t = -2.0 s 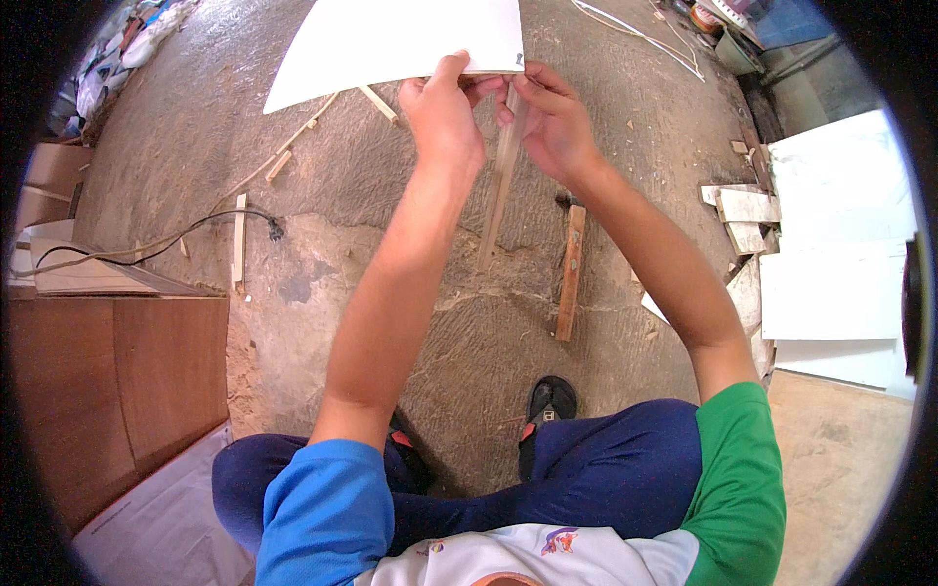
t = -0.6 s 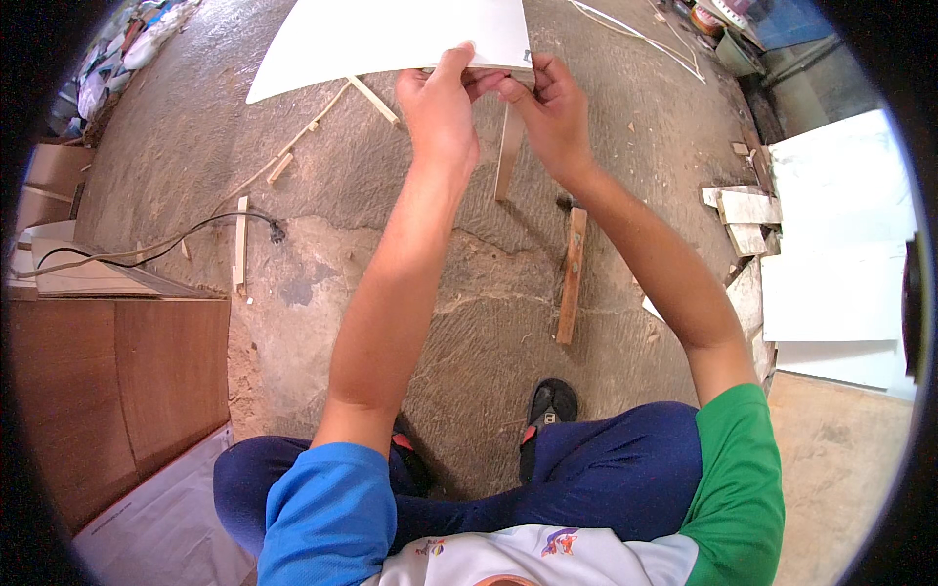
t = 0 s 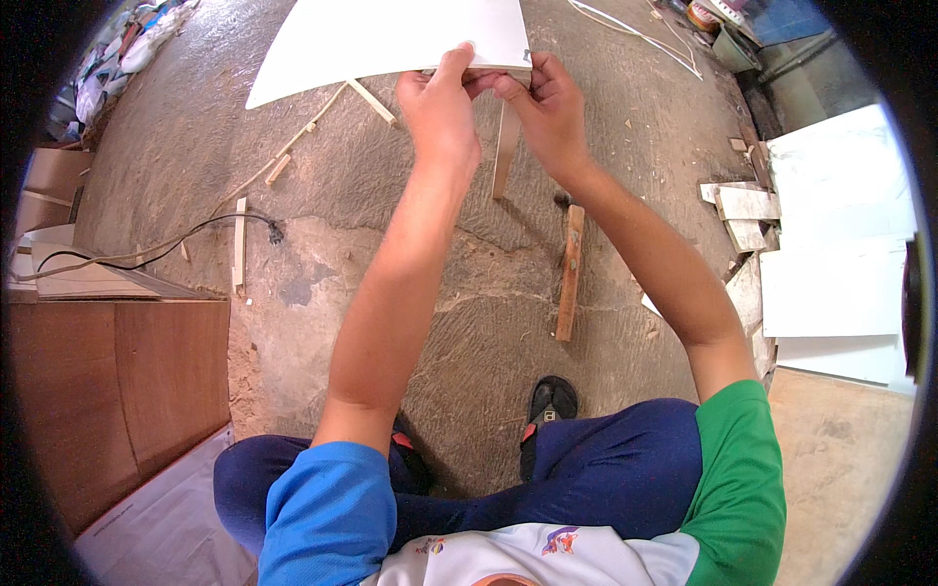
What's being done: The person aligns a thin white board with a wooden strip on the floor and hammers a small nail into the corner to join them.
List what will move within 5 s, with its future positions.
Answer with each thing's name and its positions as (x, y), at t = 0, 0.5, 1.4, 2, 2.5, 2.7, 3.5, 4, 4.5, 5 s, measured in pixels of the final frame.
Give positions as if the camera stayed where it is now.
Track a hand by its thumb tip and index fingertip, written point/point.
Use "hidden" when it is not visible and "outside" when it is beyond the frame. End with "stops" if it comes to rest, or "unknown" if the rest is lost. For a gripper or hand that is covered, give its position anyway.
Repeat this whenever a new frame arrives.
right hand: (496, 81)/(507, 62) (515, 86)/(532, 58) (521, 89)/(539, 59) (519, 87)/(536, 57) (518, 87)/(536, 56) (518, 88)/(536, 56) (518, 89)/(537, 58) (516, 89)/(536, 60) (521, 88)/(532, 60) (530, 98)/(522, 68)

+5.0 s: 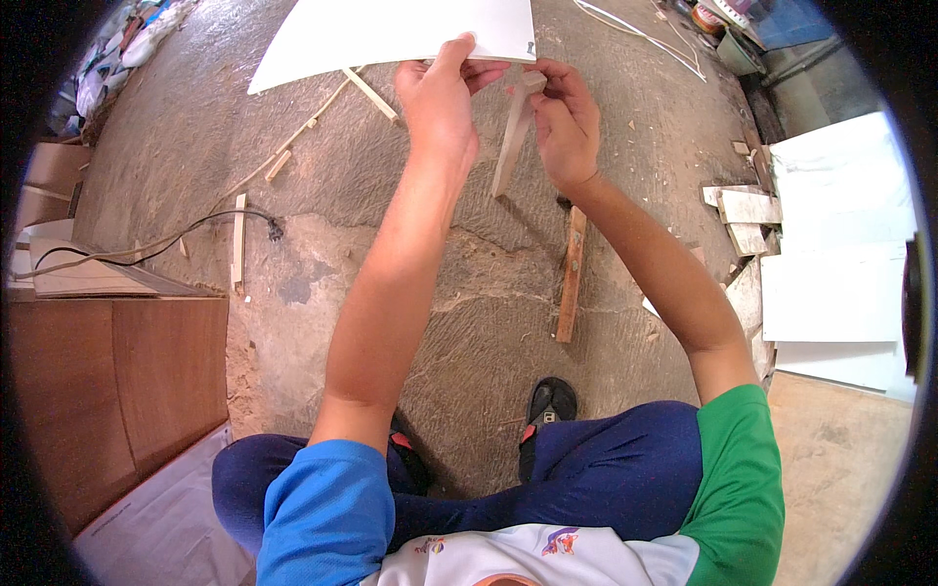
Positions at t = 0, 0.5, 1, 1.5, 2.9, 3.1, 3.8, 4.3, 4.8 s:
left hand: (462, 37)/(462, 39) (470, 42)/(465, 41) (473, 43)/(469, 43) (466, 44)/(471, 41) (465, 42)/(475, 40) stops
right hand: (535, 98)/(528, 68) (525, 99)/(525, 67) (509, 92)/(522, 64) (503, 93)/(520, 63) (507, 93)/(539, 57) (512, 93)/(536, 60) (518, 93)/(542, 60) stops

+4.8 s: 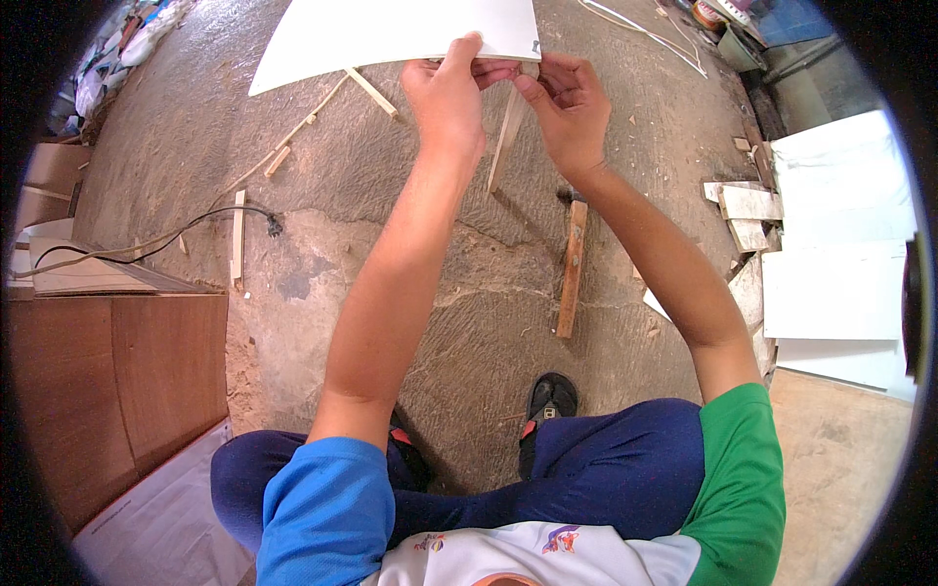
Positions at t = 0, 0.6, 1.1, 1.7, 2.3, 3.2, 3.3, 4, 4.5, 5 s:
thin white board: (403, 22) (404, 23) (398, 20) (403, 17) (391, 13) (404, 16) (404, 16) (389, 16) stops
wooden-handled hammer: (573, 259) (573, 259) (573, 259) (572, 257) (628, 195) (679, 155) (679, 153) (644, 182) (636, 174) (630, 163)
left hand: (471, 35)/(479, 37) (469, 36)/(483, 40) (468, 32)/(480, 35) (474, 33)/(482, 37) (457, 38)/(467, 39) (478, 41)/(472, 46) (478, 41)/(473, 46) (466, 42)/(462, 44) (458, 40)/(457, 41) (468, 38)/(465, 42)
right hand: (517, 81)/(538, 61) (518, 76)/(539, 63) (515, 73)/(537, 55) (563, 261)/(587, 248) (606, 231)/(621, 217) (652, 233)/(680, 142) (652, 236)/(678, 143) (634, 255)/(660, 160) (625, 247)/(654, 155) (625, 244)/(651, 150)

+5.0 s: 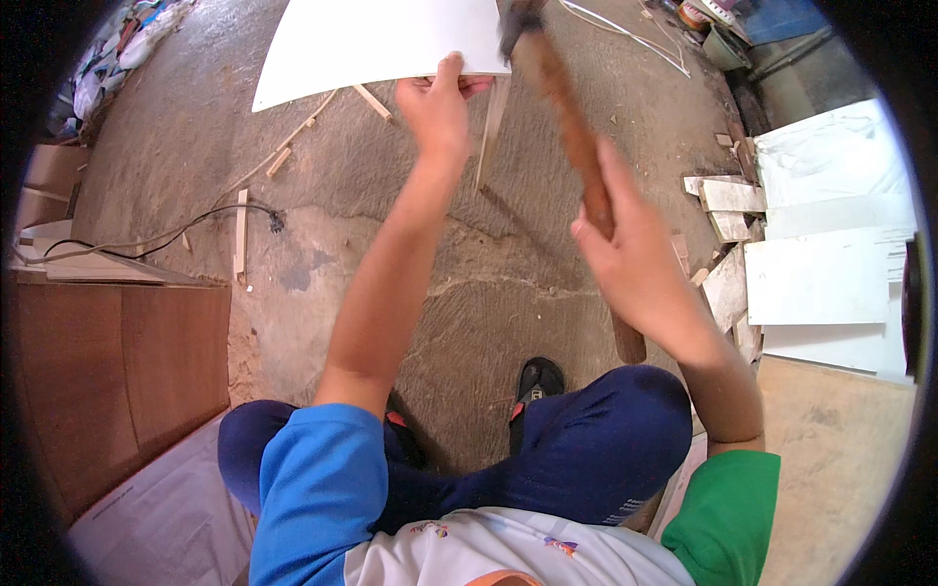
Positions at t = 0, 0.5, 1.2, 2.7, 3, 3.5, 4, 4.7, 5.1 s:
wooden-handled hammer: (583, 154) (607, 147) (590, 160) (658, 128) (681, 125) (670, 139) (693, 125) (676, 140) (642, 170)
left hand: (452, 53)/(451, 55) (453, 54)/(451, 54) (452, 56)/(451, 58) (458, 57)/(460, 59) (454, 59)/(450, 61) (463, 62)/(464, 63) (467, 64)/(467, 67) (457, 67)/(458, 67) (466, 69)/(464, 67)
right hand: (585, 222)/(607, 143) (592, 216)/(616, 134) (588, 223)/(609, 143) (649, 156)/(638, 85) (671, 164)/(654, 84) (680, 186)/(660, 100) (685, 175)/(668, 80) (683, 191)/(665, 105) (647, 221)/(638, 130)

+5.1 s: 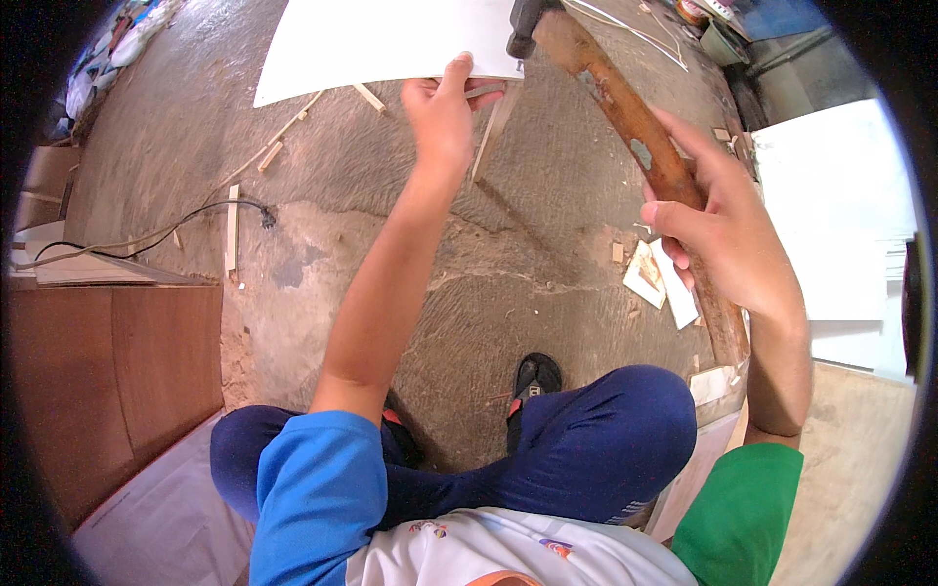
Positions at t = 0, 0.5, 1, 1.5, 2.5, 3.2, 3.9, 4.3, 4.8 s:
thin white board: (393, 34) (390, 36) (394, 39) (404, 38) (409, 41) (415, 41) (417, 27) (425, 25) (427, 22)
wooden-handled hammer: (660, 164) (674, 171) (642, 187) (595, 159) (540, 207) stops
right hand: (657, 217)/(648, 122) (660, 238)/(661, 129) (641, 255)/(646, 150) (573, 175)/(584, 168) (499, 95)/(510, 53) (527, 49)/(509, 51) (517, 64)/(501, 45) (504, 90)/(498, 52) (500, 90)/(494, 48)

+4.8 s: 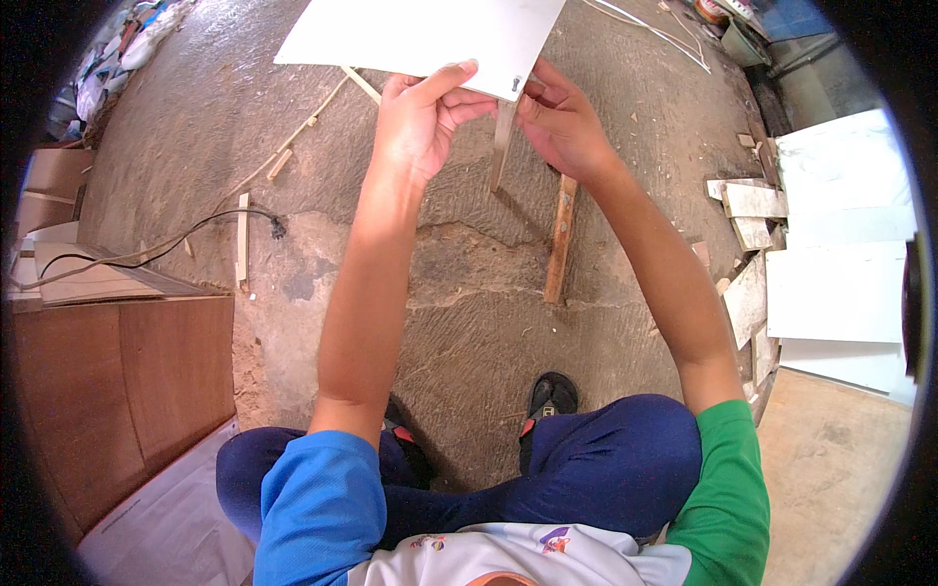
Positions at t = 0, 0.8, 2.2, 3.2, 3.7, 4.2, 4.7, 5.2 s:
thin white board: (429, 25) (490, 36) (524, 28) (426, 36) (430, 40) (432, 32) (416, 40) (425, 41)
long wooden strip: (501, 142) (500, 152) (502, 148) (506, 139) (536, 125) (538, 176) (536, 163) (533, 167)
left hand: (466, 63)/(476, 60) (477, 73)/(481, 65) (483, 48)/(489, 61) (474, 53)/(484, 54) (482, 60)/(491, 60) (486, 45)/(482, 45) (468, 54)/(475, 57) (484, 59)/(479, 56)
right hand: (515, 100)/(507, 52) (510, 128)/(514, 89) (510, 121)/(529, 82) (516, 99)/(528, 69) (520, 98)/(535, 73) (529, 113)/(533, 87) stops

